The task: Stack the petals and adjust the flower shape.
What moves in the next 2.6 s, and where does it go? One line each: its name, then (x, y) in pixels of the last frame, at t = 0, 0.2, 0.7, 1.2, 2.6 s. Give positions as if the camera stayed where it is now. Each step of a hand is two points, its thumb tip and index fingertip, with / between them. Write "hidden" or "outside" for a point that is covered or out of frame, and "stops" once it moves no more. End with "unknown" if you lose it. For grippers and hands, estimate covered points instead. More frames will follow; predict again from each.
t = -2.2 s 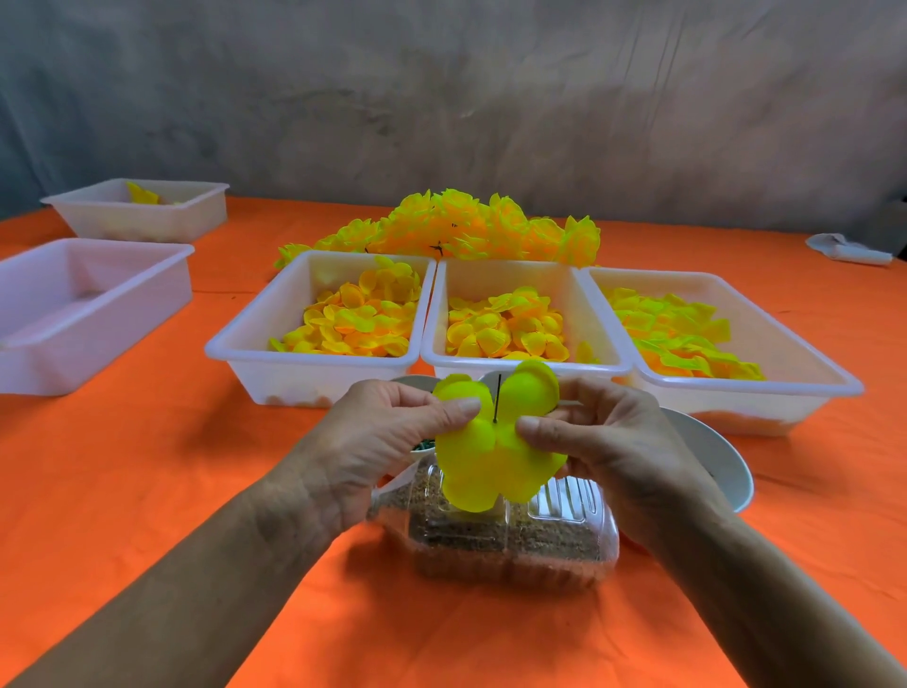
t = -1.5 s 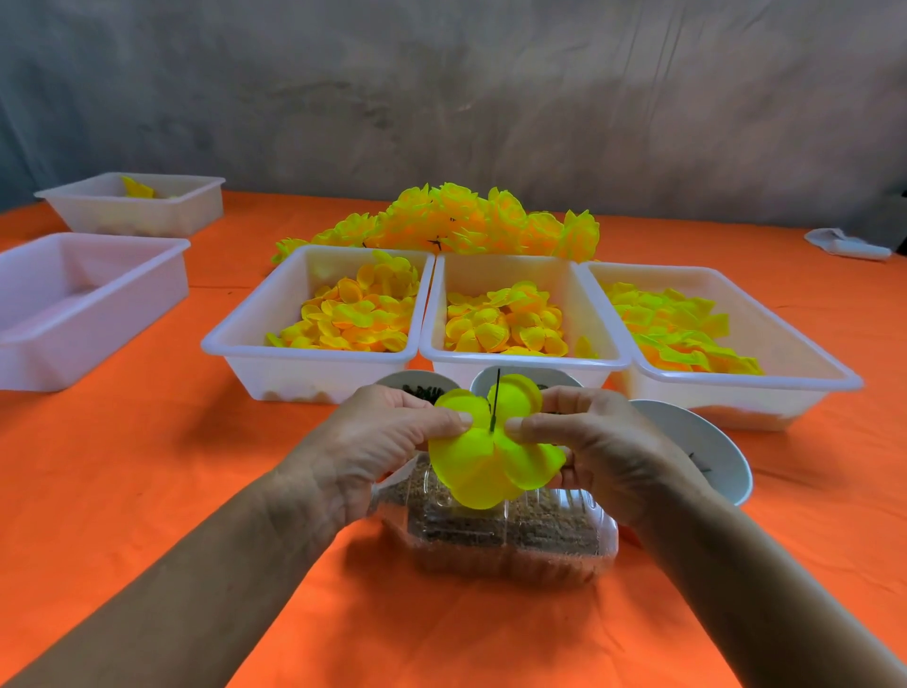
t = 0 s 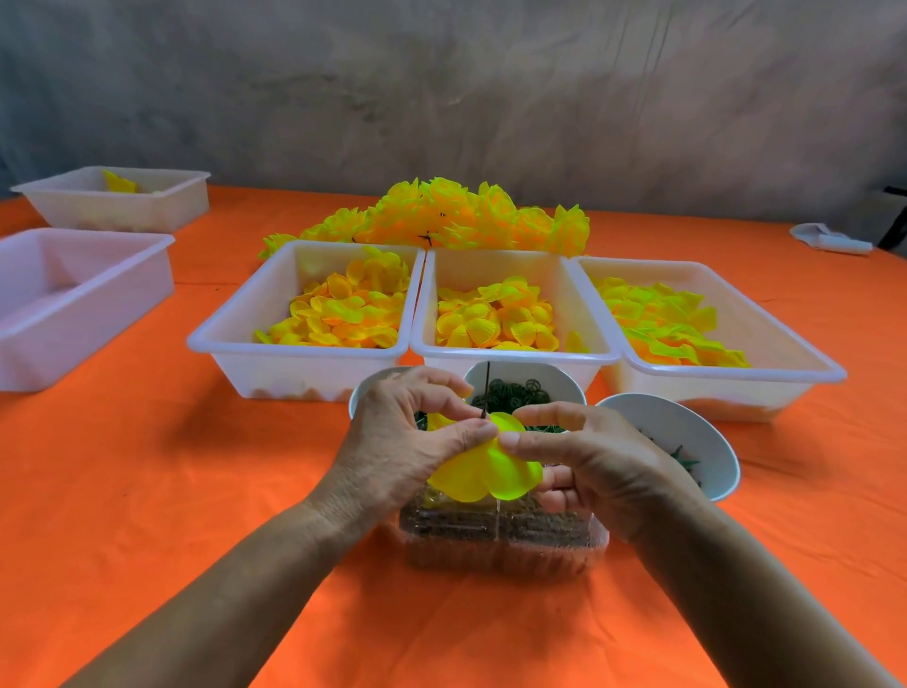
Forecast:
right hand: (491, 441)/(500, 416) (494, 444)/(506, 415) (585, 359)/(584, 352) (645, 354)/(625, 348) (524, 327)/(532, 292)

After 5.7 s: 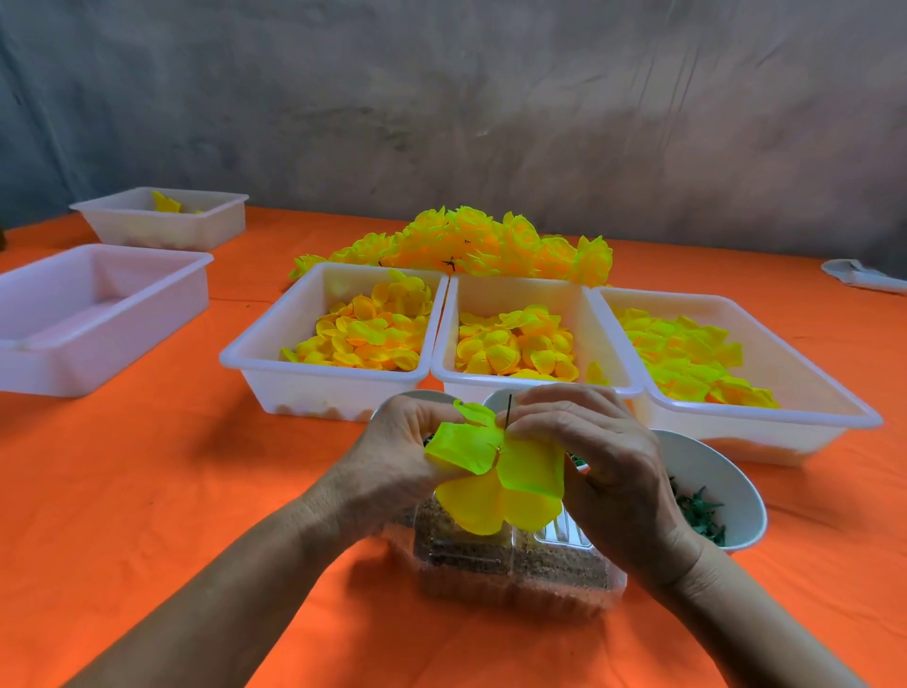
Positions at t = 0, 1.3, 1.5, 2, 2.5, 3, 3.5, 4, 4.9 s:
yellow rounded petal layer: (489, 504) (489, 504) (489, 504) (489, 504) (489, 504) (489, 504) (489, 504) (484, 498) (488, 485)
yellow-green pointed petal layer: (500, 451) (503, 462) (502, 462) (503, 462) (503, 463) (501, 471) (500, 474) (512, 483) (517, 483)
left hand: (504, 459)/(500, 449) (493, 428)/(482, 450) (496, 433)/(490, 459) (495, 433)/(491, 444) (497, 432)/(495, 438) (494, 445)/(483, 449) (505, 455)/(488, 413) (527, 465)/(509, 457) (524, 462)/(504, 455)
right hand: (533, 435)/(513, 424) (527, 438)/(516, 439) (527, 439)/(520, 441) (523, 437)/(516, 439) (519, 440)/(516, 438) (524, 446)/(513, 448) (535, 449)/(514, 449) (565, 453)/(550, 455) (694, 389)/(692, 390)

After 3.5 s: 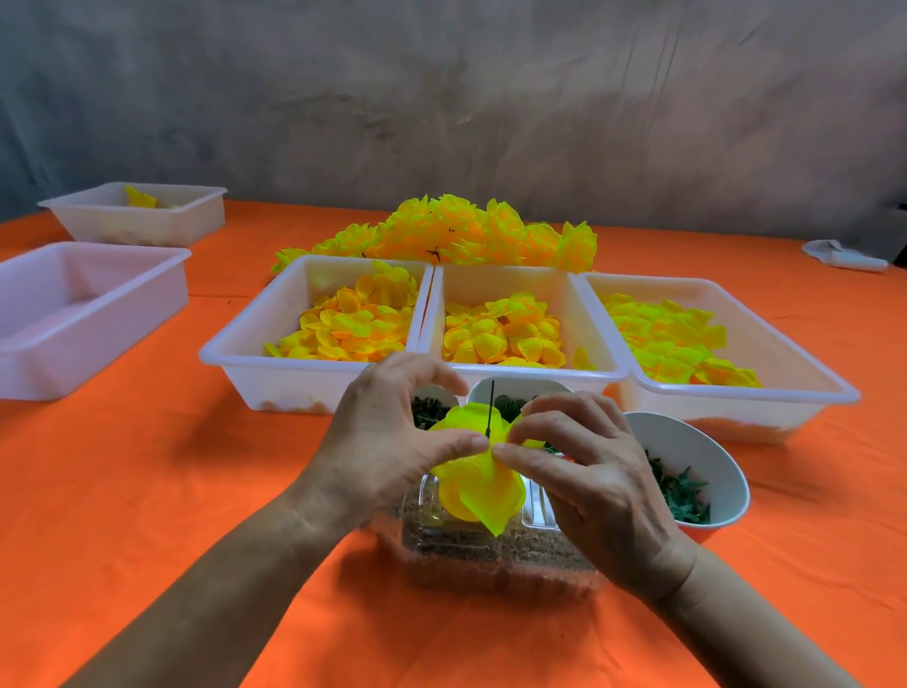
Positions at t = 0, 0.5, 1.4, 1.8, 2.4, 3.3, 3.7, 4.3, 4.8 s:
yellow rounded petal layer: (456, 492) (464, 485) (467, 477) (466, 483) (463, 490) stops
yellow-green pointed petal layer: (486, 461) (498, 470) (504, 468) (505, 471) (505, 474) stops
yellow-green pointed petal layer: hidden hidden hidden (690, 327) (607, 297) (534, 337) (544, 339) (565, 343) (500, 363)
left hand: (491, 443)/(473, 401) (512, 452)/(494, 444) (510, 449)/(490, 442) (507, 445)/(488, 441) (505, 447)/(490, 440) (510, 447)/(492, 438) (507, 446)/(490, 440) (509, 444)/(493, 441) (507, 446)/(502, 427)
right hand: (520, 435)/(499, 436) (550, 439)/(536, 441) (678, 371)/(677, 372) (689, 342)/(705, 327) (624, 316)/(646, 275) (554, 351)/(565, 308) unknown

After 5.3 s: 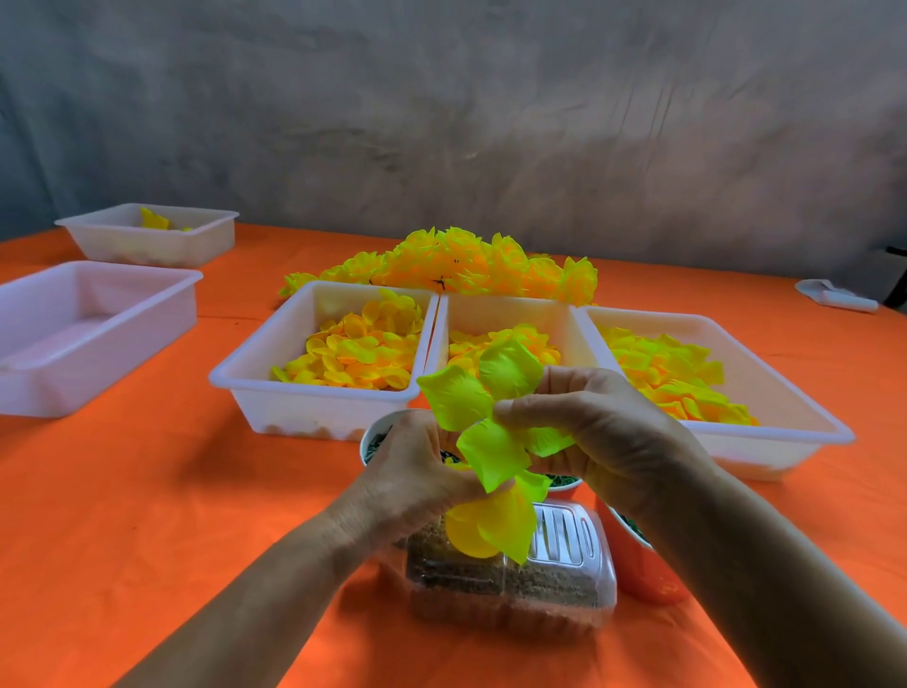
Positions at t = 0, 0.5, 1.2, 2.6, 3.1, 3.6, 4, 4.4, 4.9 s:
yellow-green pointed petal layer: (493, 409) (493, 415) (503, 414) (499, 424) (498, 428) (498, 441) (495, 464) (492, 481) (492, 484)
left hand: (523, 474)/(523, 425) (476, 467)/(492, 426) (502, 419)/(482, 409) (517, 422)/(477, 397) (514, 436)/(494, 419) (503, 422)/(490, 421) (484, 439)/(485, 438) (484, 459)/(480, 450) (486, 463)/(479, 431)
right hand: (486, 418)/(491, 403) (487, 418)/(490, 400) (517, 428)/(528, 402) (516, 435)/(491, 399) (495, 441)/(489, 395) (495, 439)/(486, 420) (496, 463)/(486, 438) (493, 480)/(489, 455) (492, 489)/(504, 458)

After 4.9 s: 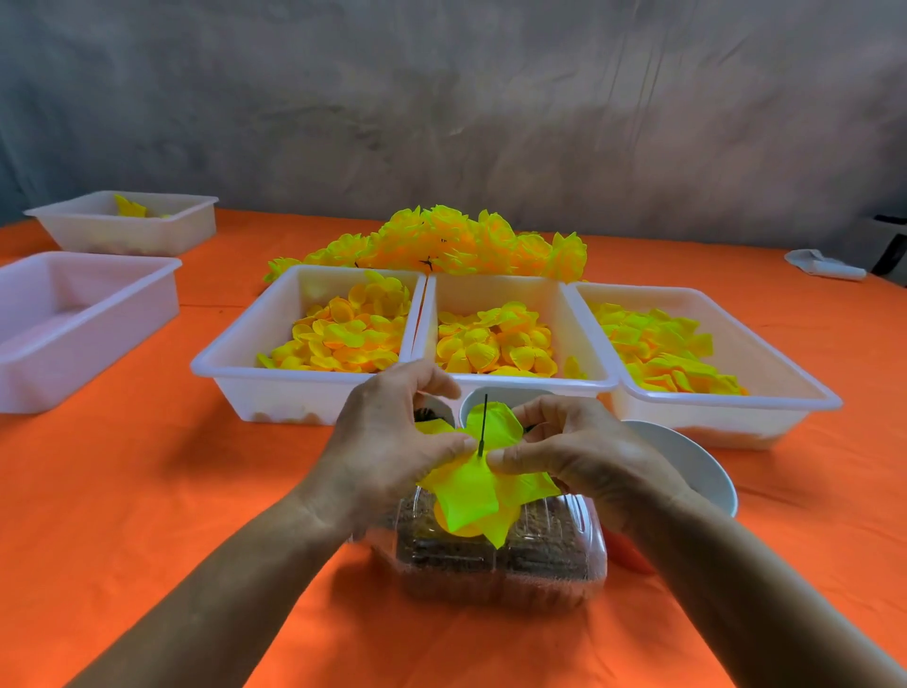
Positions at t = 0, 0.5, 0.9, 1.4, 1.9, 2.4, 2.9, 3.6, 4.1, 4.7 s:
yellow-green pointed petal layer: (480, 462) (488, 473) (491, 475) (490, 476) (490, 473) (490, 475) (486, 481) (487, 478) (485, 480) (482, 486)
yellow-green pointed petal layer: hidden hidden hidden (646, 339) (702, 331) (606, 320) (534, 374) (486, 385) stops
left hand: (473, 441)/(466, 410) (519, 455)/(484, 453) (504, 443)/(479, 445) (503, 447)/(480, 447) (502, 443)/(482, 444) (504, 444)/(482, 443) (508, 449)/(484, 449) (499, 450)/(491, 447) stops
right hand: (480, 467)/(492, 436) (523, 410)/(529, 394) (675, 377)/(635, 378) (648, 356)/(652, 345) (708, 321)/(726, 314) (615, 331)/(632, 309) (530, 376)/(543, 361) (494, 405)/(494, 358) (485, 404)/(494, 359) (497, 399)/(494, 369)

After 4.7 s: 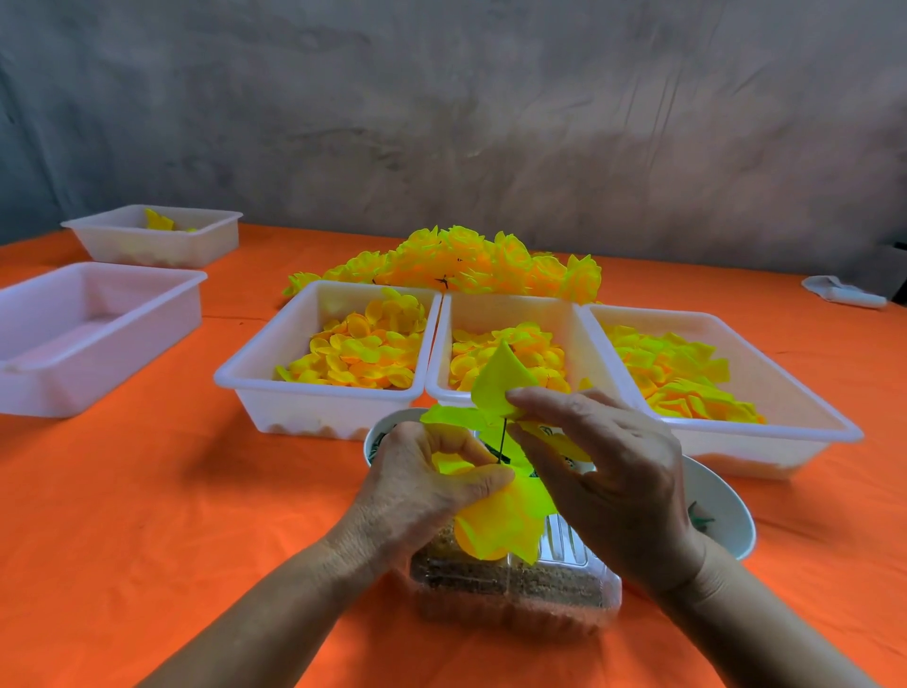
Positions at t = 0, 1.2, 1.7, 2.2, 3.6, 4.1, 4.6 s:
yellow-green pointed petal layer: (505, 411) (509, 424) (504, 428) (497, 458) (497, 478) stops
left hand: (516, 473)/(506, 464) (490, 447)/(459, 363) (492, 440)/(476, 437) (483, 458)/(477, 460) (444, 480)/(461, 475) unknown
right hand: (515, 421)/(512, 392) (506, 446)/(538, 347) (519, 445)/(534, 379) (517, 445)/(515, 434) (551, 461)/(503, 458) unknown

